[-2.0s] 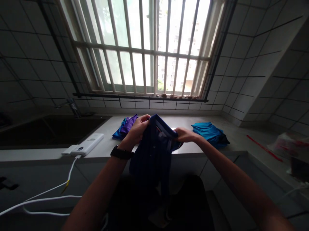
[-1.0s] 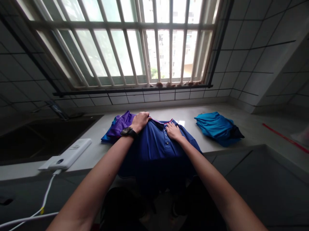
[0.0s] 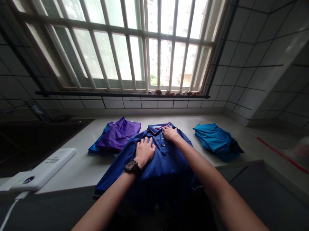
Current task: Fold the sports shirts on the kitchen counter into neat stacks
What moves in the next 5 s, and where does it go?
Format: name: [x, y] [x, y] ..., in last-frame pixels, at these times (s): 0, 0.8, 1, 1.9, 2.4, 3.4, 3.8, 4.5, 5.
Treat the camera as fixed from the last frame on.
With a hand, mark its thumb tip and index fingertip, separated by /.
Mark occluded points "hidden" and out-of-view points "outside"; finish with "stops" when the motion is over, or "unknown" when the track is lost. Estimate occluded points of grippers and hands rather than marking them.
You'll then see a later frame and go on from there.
navy blue polo shirt: [157, 168] [163, 166] [163, 167] [164, 168] [160, 170] [152, 167] [156, 168] [154, 168] [157, 167]
left hand: [153, 144]/[152, 138] [153, 143]/[152, 138] [153, 143]/[151, 138] [154, 143]/[152, 138] [154, 145]/[153, 140] [106, 120]/[104, 121] [152, 141]/[151, 138] stops
right hand: [162, 132]/[161, 127] [196, 148]/[196, 140] [207, 133]/[201, 131] [186, 139]/[187, 138] [157, 143]/[156, 138] [156, 143]/[155, 137] [155, 140]/[155, 133] [156, 132]/[158, 127] [206, 142]/[206, 143]

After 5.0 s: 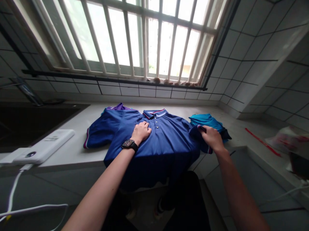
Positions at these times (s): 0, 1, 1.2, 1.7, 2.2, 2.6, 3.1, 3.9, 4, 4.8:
left hand: [149, 128]/[149, 126] [149, 128]/[149, 126] [149, 128]/[149, 126] [149, 128]/[149, 126] [149, 129]/[150, 126] [140, 119]/[142, 117] [103, 129]/[96, 127] [135, 109]/[133, 105] [136, 109]/[133, 105] [126, 119]/[126, 119]
right hand: [199, 129]/[199, 131] [182, 128]/[181, 125] [189, 121]/[185, 119] [178, 125]/[178, 120] [173, 127]/[175, 122] stops

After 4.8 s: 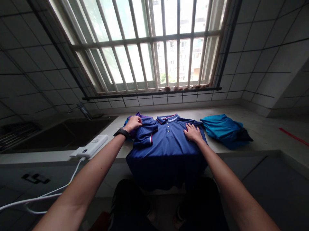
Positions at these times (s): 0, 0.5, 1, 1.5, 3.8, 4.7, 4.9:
navy blue polo shirt: [167, 151] [166, 152] [166, 152] [166, 152] [169, 152] [160, 140] [158, 138]
left hand: [142, 125]/[141, 125] [140, 124]/[136, 120] [136, 120]/[137, 119] [139, 124]/[137, 119] unknown

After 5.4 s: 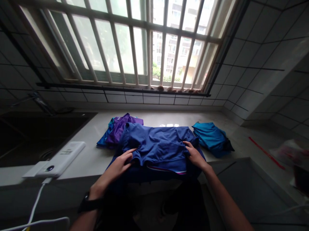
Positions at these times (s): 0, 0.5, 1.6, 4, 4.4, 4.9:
purple-topped stack of folded shirts: [118, 130] [118, 130] [118, 130] [106, 128] stops
pile of teal shirts: [213, 138] [213, 138] [213, 138] [213, 138] [213, 138] [220, 135]
left hand: [133, 162]/[131, 163] [135, 143]/[137, 142] [110, 169]/[115, 166] [103, 123]/[91, 121] [144, 150]/[144, 146] [144, 153]/[145, 148]
right hand: [184, 151]/[181, 151] [184, 139]/[179, 138] [206, 152]/[200, 146] [186, 142]/[186, 138] [189, 138]/[187, 135] [205, 136]/[200, 133]

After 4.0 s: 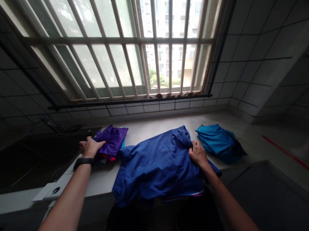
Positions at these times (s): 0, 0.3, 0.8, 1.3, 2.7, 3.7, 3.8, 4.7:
navy blue polo shirt: [159, 166] [160, 164] [162, 163] [162, 161] [171, 153] [170, 142] [167, 141] [167, 140]
pile of teal shirts: [220, 142] [220, 142] [227, 137] stops
left hand: [105, 138]/[94, 137] [147, 162]/[147, 157] [148, 164]/[148, 159] [144, 165]/[142, 159] [157, 188]/[159, 171] [145, 130]/[144, 128] [146, 125]/[140, 118] [151, 145]/[154, 140]
right hand: [191, 148]/[190, 143] [193, 144]/[191, 140] [211, 139]/[205, 137] unknown

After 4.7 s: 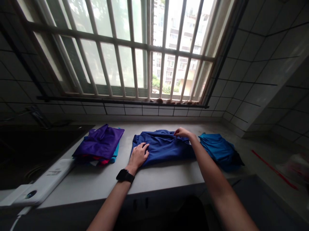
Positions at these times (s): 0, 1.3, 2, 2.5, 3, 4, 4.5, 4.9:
navy blue polo shirt: [163, 146] [156, 154] [156, 160] [154, 169] [158, 147] [152, 162] [137, 156] [97, 135]
left hand: [146, 150]/[150, 145] [138, 153]/[138, 154] [141, 152]/[144, 147] [132, 209]/[141, 179] [137, 142]/[142, 132] [146, 167]/[139, 161] [127, 163]/[114, 158] unknown
right hand: [177, 138]/[174, 137] [163, 145]/[164, 137] [160, 151]/[155, 147] [174, 190]/[166, 192] [181, 143]/[178, 142] [165, 154]/[172, 147] [147, 139]/[148, 131] [105, 114]/[104, 102]

